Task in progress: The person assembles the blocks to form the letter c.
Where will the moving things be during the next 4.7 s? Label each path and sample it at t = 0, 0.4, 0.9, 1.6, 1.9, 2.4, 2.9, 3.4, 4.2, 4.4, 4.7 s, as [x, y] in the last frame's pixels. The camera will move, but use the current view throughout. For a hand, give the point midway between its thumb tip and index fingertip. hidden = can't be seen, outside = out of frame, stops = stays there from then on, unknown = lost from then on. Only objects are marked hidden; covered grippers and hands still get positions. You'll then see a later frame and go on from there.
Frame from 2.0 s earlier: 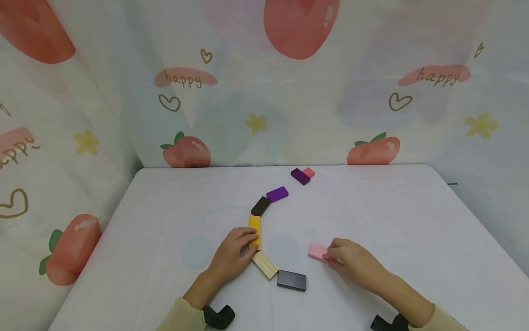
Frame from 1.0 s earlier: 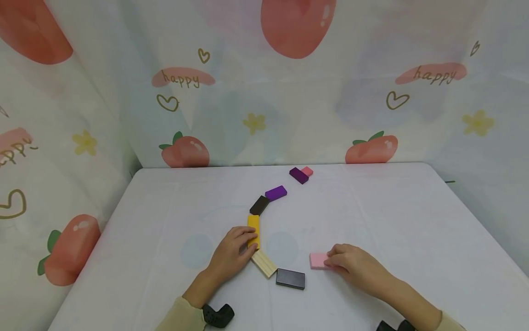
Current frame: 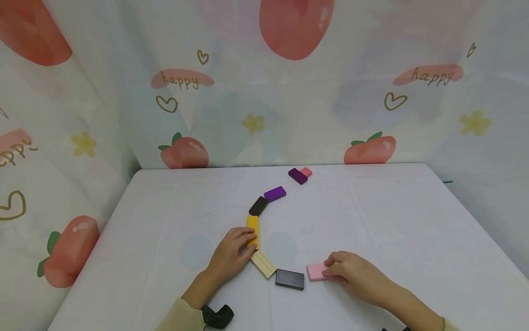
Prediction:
right hand: [336, 275] [335, 279] [335, 279] [335, 280] [334, 279] [335, 279] [333, 277] [328, 249] [317, 214] [312, 204] [304, 194]

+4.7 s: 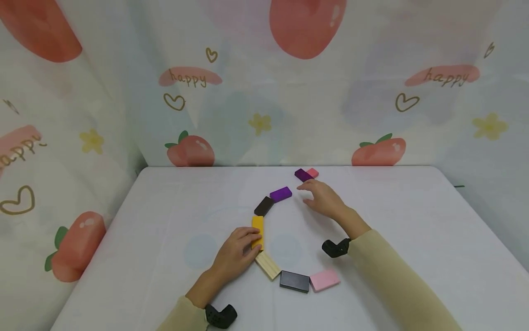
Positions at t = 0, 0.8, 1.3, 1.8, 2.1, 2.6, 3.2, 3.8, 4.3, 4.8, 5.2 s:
dark purple block: [303, 176] [302, 177] [302, 176] [301, 178] [300, 179] [300, 183] [299, 187] [300, 188] stops
right hand: [311, 196] [313, 180] [313, 179] [314, 182] [314, 183] [314, 186] [315, 190] stops

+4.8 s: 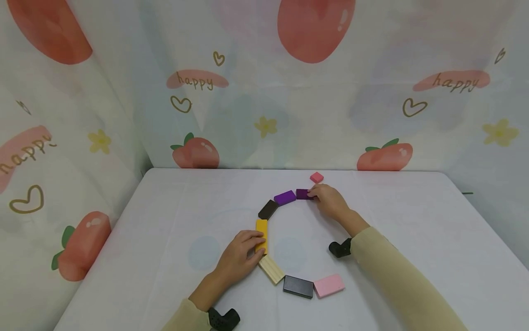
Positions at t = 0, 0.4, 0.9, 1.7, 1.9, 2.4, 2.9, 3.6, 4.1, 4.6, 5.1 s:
small coral pink block: [317, 177] [317, 177] [317, 177] [317, 177] [317, 177] [317, 177] [316, 177] [315, 177] [325, 184] [333, 199] [337, 213]

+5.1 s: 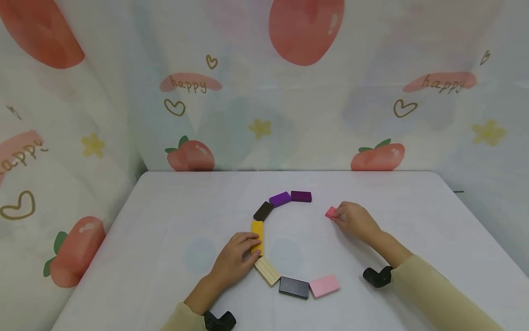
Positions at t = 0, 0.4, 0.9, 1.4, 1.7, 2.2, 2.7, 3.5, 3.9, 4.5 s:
small coral pink block: [331, 213] [333, 228] [335, 240] [338, 253] [339, 259] [340, 267] [340, 269] [340, 270] [340, 270] hidden
right hand: [342, 219] [344, 235] [347, 248] [350, 262] [351, 269] [353, 276] [353, 279] stops

